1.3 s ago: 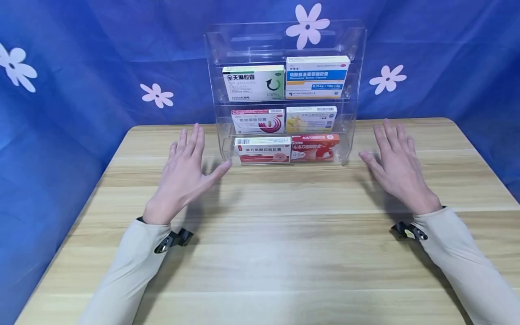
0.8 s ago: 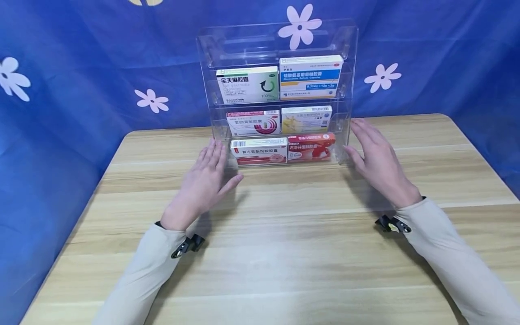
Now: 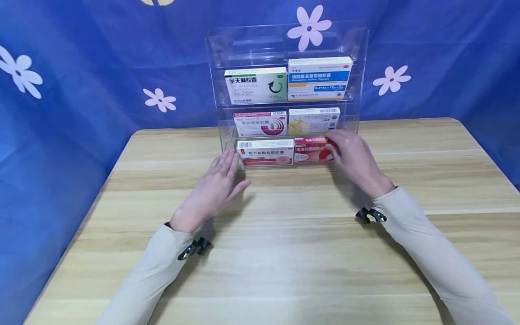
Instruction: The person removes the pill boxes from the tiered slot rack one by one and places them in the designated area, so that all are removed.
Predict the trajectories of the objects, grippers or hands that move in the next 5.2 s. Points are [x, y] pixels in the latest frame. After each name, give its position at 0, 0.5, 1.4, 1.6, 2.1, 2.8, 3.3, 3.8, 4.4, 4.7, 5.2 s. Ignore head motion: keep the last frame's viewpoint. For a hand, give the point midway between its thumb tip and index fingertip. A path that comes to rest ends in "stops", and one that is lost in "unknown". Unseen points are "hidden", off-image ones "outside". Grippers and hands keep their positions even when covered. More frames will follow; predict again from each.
red medicine box: [315, 150] [316, 151] [324, 139] [324, 140] [326, 167] [317, 183] stops
left hand: [229, 167] [225, 164] [216, 134] [219, 133] [221, 135] [221, 134] [221, 136] [224, 143] [224, 166] [224, 169] [221, 168]
right hand: [312, 140] [321, 141] [333, 129] [336, 130] [334, 155] [327, 176] [324, 173] [328, 172] [329, 171] [327, 170] [333, 163]

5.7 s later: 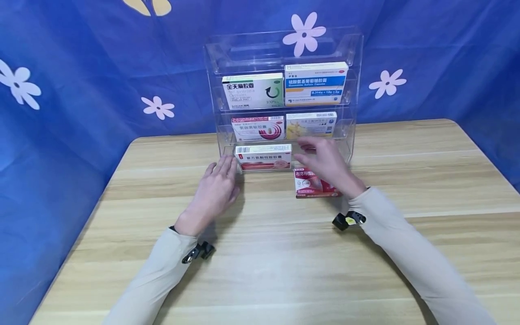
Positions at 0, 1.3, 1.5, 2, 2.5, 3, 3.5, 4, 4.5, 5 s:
white medicine box with red band: [263, 157] [271, 143] [271, 148] [271, 157] [268, 177] [265, 181] stops
right hand: [283, 148] [287, 139] [288, 142] [286, 148] [280, 164] [278, 166] [277, 169] [256, 191] [262, 182] [311, 116]

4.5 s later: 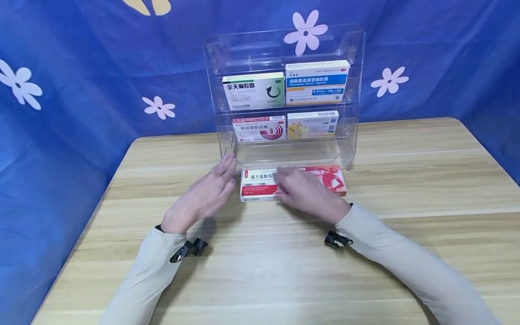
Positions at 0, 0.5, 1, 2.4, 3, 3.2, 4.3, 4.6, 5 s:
yellow and white medicine box: [312, 124] [312, 124] [311, 124] [315, 123] [320, 144] [323, 151] [329, 213] stops
right hand: [263, 183] [313, 115] [319, 112] [329, 111] [333, 133] [337, 141] [339, 201] [340, 200] [343, 198]

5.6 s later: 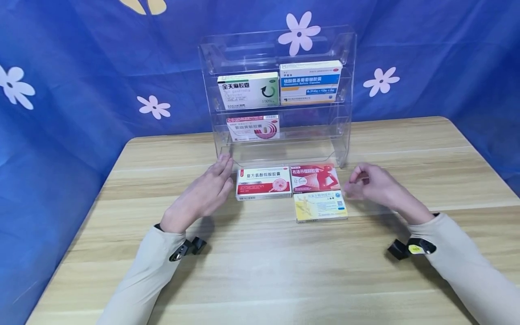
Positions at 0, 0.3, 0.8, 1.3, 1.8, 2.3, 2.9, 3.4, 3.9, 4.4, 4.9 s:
white medicine box with pink arcs: [253, 127] [253, 127] [253, 127] [253, 128] [253, 122] [262, 120] [262, 128] [264, 139] [268, 152] [269, 176] [265, 198]
right hand: [334, 185] [304, 140] [271, 119] [261, 116] [263, 112] [275, 110] [276, 118] [277, 128] [281, 140] [281, 163] [274, 186]

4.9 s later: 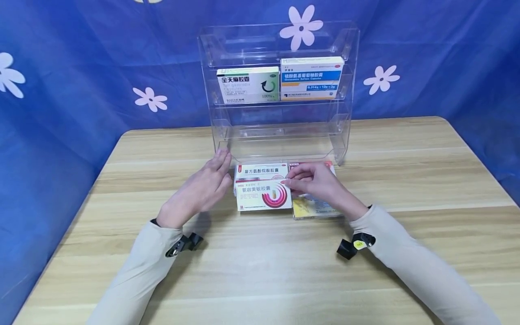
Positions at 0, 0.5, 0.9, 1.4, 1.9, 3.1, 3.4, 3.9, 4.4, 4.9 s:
white medicine box with pink arcs: [264, 195] [263, 204] stops
right hand: [272, 183] [271, 191] [273, 191] [275, 189] [277, 186] [266, 206] [284, 167] [302, 133] [311, 111] [319, 94]

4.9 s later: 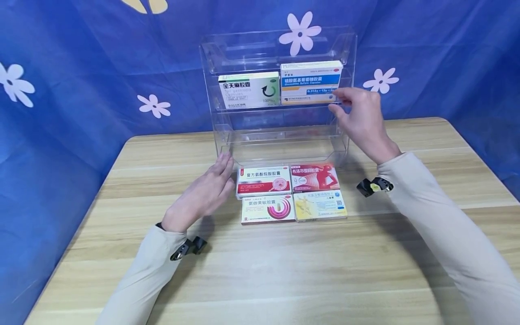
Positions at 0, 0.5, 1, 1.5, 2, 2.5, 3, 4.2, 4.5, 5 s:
blue and white medicine box: [310, 83] [310, 83] [310, 83] [311, 83] [310, 82] [310, 83] [310, 83] [318, 62] [321, 58] [326, 76]
right hand: [319, 98] [322, 84] [323, 71] [322, 67] [319, 68] [317, 69] [321, 66] [337, 46] [345, 40] [350, 59]

